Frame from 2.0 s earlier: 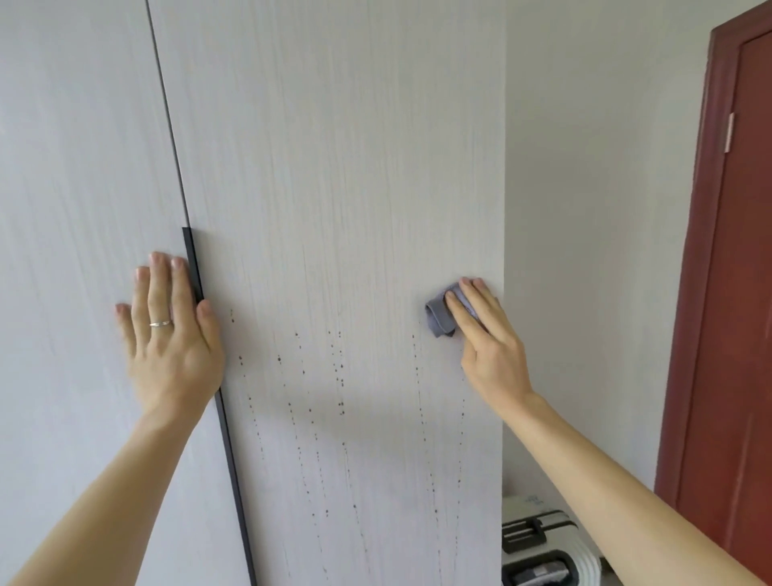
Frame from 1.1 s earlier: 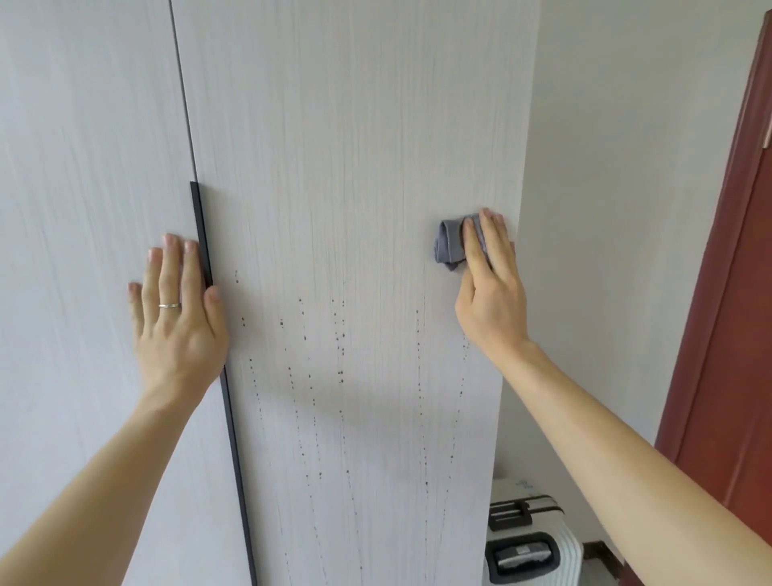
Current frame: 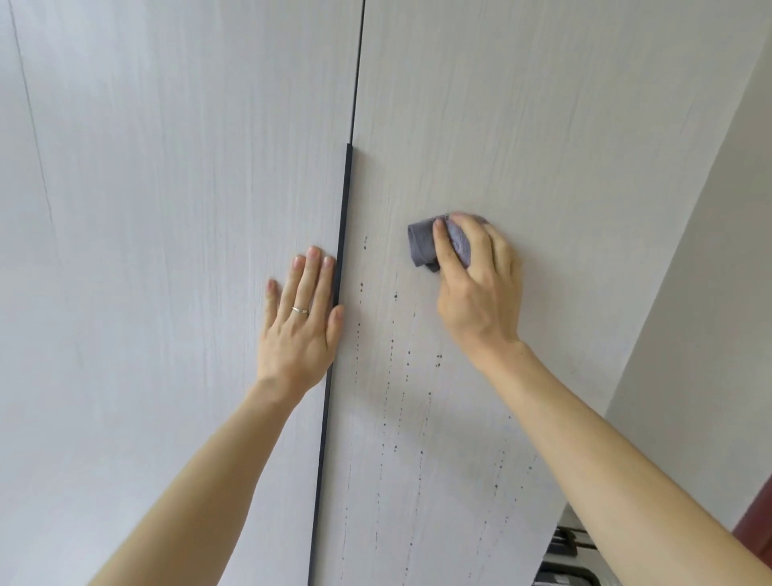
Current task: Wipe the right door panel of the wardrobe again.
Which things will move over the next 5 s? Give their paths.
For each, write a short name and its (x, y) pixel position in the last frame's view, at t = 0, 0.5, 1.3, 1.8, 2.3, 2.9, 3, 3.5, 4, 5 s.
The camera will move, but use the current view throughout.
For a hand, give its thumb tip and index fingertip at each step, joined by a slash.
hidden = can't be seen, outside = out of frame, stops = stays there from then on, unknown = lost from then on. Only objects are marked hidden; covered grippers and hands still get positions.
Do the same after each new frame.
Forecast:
small gray-purple cloth: (439, 243) (409, 245) (361, 333) (364, 340) (364, 352) (421, 355) (422, 361) (524, 353) (591, 346) (511, 376)
left hand: (334, 306)/(320, 261) (331, 316)/(319, 268) (321, 326)/(316, 280) (324, 326)/(315, 280) (323, 327)/(313, 280) (354, 310)/(346, 259) (355, 308)/(346, 260) (359, 310)/(361, 270) (358, 311)/(357, 269) (366, 314)/(362, 270)
right hand: (461, 249)/(449, 219) (426, 246)/(412, 223) (372, 329)/(354, 313) (381, 331)/(365, 317) (381, 345)/(368, 330) (438, 358)/(428, 337) (438, 361)/(426, 343) (528, 367)/(531, 341) (595, 361)/(599, 329) (520, 393)/(507, 362)

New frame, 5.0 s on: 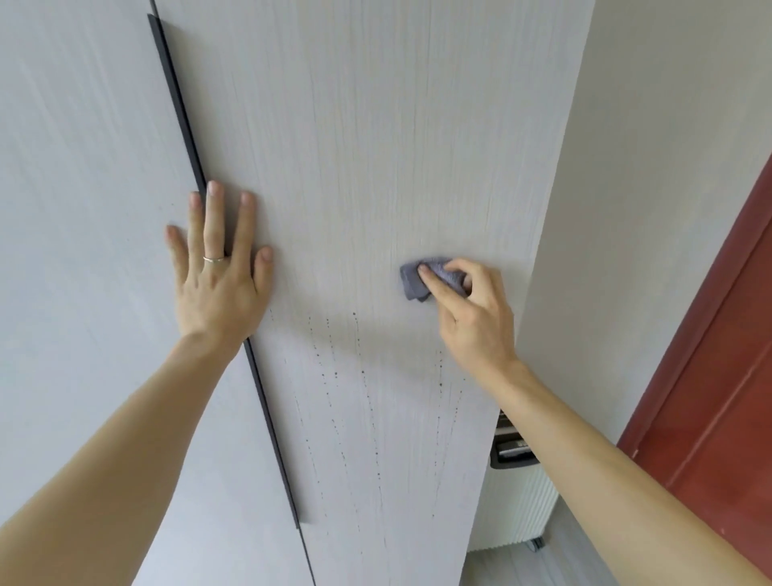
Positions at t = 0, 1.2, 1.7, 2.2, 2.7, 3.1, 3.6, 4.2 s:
small gray-purple cloth: (431, 278) (290, 265) (261, 242) (284, 342) (366, 381) (443, 356) (479, 312) (484, 343)
left hand: (258, 245)/(236, 194) (240, 343)/(220, 285) (246, 364)/(218, 291) (242, 368)/(222, 317) (278, 346)/(267, 303) (293, 346)/(270, 301) stops
right hand: (443, 293)/(424, 264) (309, 272)/(286, 250) (278, 251)/(261, 227) (265, 358)/(279, 337) (358, 382)/(366, 380) (443, 362)/(435, 356) (483, 316)/(470, 311) (492, 347)/(479, 338)

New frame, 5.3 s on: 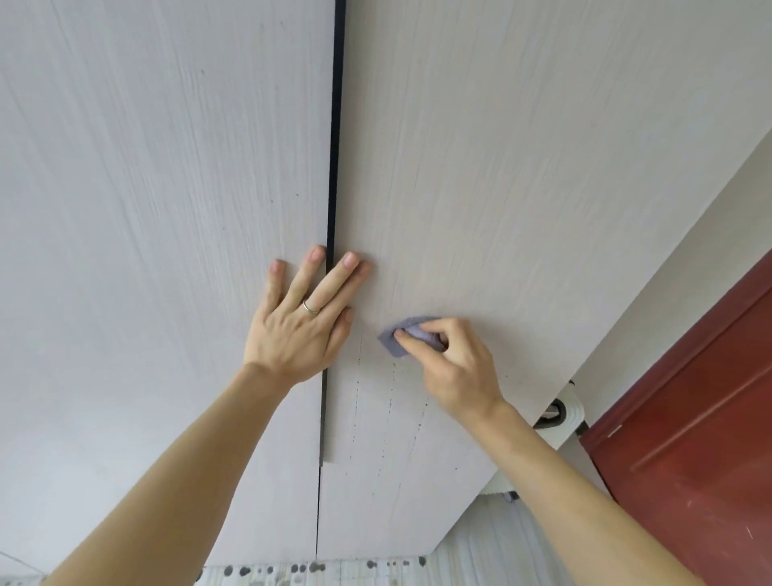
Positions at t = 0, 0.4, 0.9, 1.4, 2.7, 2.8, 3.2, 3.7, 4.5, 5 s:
small gray-purple cloth: (409, 336) (399, 276) (376, 254) (352, 365) (419, 370) (428, 359) (454, 386) (504, 387) (479, 424) (449, 434)
left hand: (339, 302)/(353, 260) (337, 316)/(347, 279) (322, 347)/(314, 307) (317, 371)/(315, 327) (315, 405)/(313, 377) (317, 403)/(311, 378) (322, 415)/(325, 392) (326, 422)/(322, 396) (323, 432)/(313, 409) (322, 435)/(308, 408)
right hand: (403, 345)/(405, 342) (425, 281)/(403, 264) (398, 266)/(378, 239) (364, 372)/(344, 360) (429, 375)/(415, 365) (440, 365)/(429, 351) (465, 394)/(453, 381) (512, 400)/(505, 379) (485, 434)/(484, 418) (460, 439)/(453, 428)

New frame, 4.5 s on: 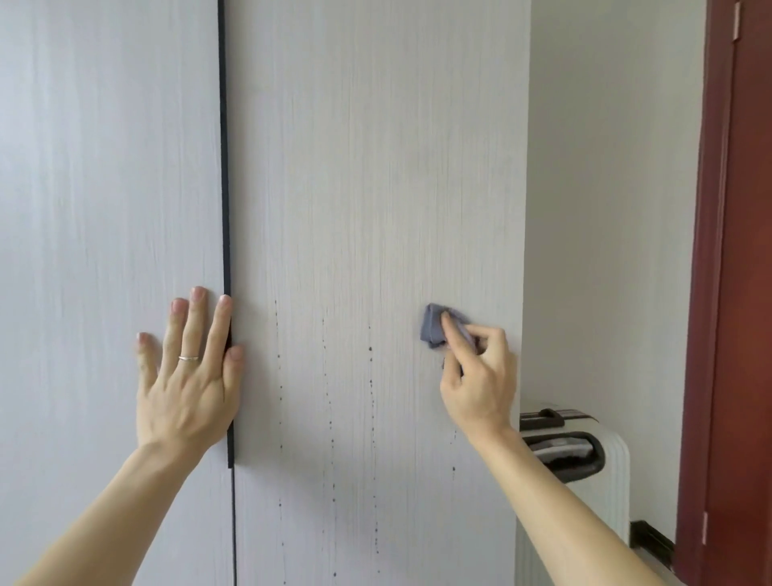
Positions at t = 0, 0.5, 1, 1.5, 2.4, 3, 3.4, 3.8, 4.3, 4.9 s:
small gray-purple cloth: (446, 327) (416, 364) (335, 372) (310, 362) (279, 221) (496, 296) (488, 353) (484, 393) (436, 424) (364, 437)
left hand: (229, 347)/(215, 298) (230, 367)/(211, 320) (229, 374)/(210, 327) (229, 387)/(211, 341) (225, 390)/(208, 344) (224, 399)/(209, 351) (229, 404)/(213, 356) (229, 402)/(212, 354) (227, 404)/(210, 359) (229, 408)/(211, 363)
right hand: (459, 342)/(449, 315) (433, 370)/(417, 347) (356, 374)/(329, 355) (335, 365)/(305, 347) (299, 238)/(277, 211) (504, 313)/(502, 285) (494, 367)/(483, 340) (492, 407)/(487, 378) (451, 429)/(435, 406) (381, 440)/(356, 425)

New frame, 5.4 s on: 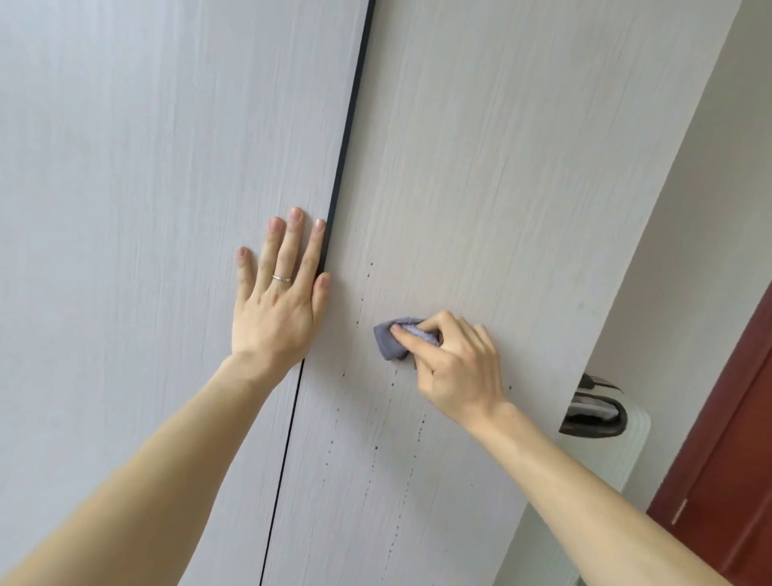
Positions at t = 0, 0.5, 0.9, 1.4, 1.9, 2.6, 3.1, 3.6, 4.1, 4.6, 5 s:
small gray-purple cloth: (403, 338) (379, 319) (376, 261) (372, 280) (586, 254) (432, 408) (398, 423) (378, 428) (362, 406) (341, 428) (340, 358)
left hand: (318, 277)/(310, 226) (317, 282)/(308, 230) (317, 283)/(308, 232) (310, 287)/(304, 236) (309, 289)/(302, 237) (291, 408)/(285, 358) (291, 409)/(282, 362) (290, 408)/(283, 362) (286, 414)/(282, 366) stops
right hand: (421, 342)/(399, 324) (401, 326)/(373, 305) (392, 274)/(372, 247) (392, 291)/(370, 266) (594, 274)/(588, 243) (456, 404)/(431, 385) (423, 424)/(391, 407) (408, 428)/(371, 414) (386, 405)/(355, 390) (363, 426)/(333, 413) (355, 362)/(332, 341)

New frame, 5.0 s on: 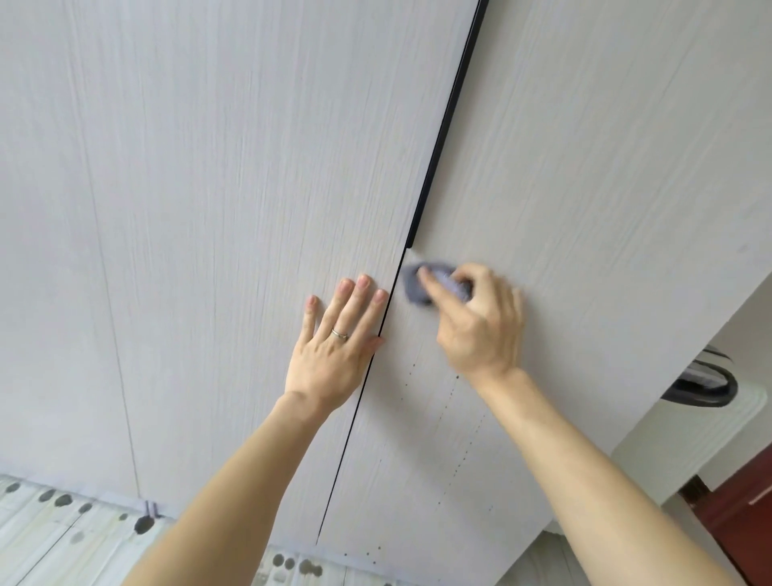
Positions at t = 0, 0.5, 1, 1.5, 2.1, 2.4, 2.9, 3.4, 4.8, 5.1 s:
small gray-purple cloth: (434, 284) (458, 304) (509, 328) (534, 358) (596, 392) (584, 424) (620, 395) (517, 402) (385, 460) (409, 391)
left hand: (371, 335)/(371, 290) (350, 358)/(358, 315) (371, 366)/(391, 327) (377, 370)/(393, 331) (380, 374)/(393, 329) (385, 374)/(390, 330) (383, 377)/(393, 331) (380, 370)/(389, 331) (341, 461)/(337, 418) (336, 461)/(337, 417)
right hand: (449, 290)/(427, 265) (478, 306)/(462, 285) (531, 335)/(518, 310) (552, 366)/(540, 343) (604, 404)/(607, 378) (588, 441)/(590, 419) (629, 408)/(635, 387) (533, 415)/(520, 398) (405, 458)/(384, 446) (425, 394)/(410, 380)

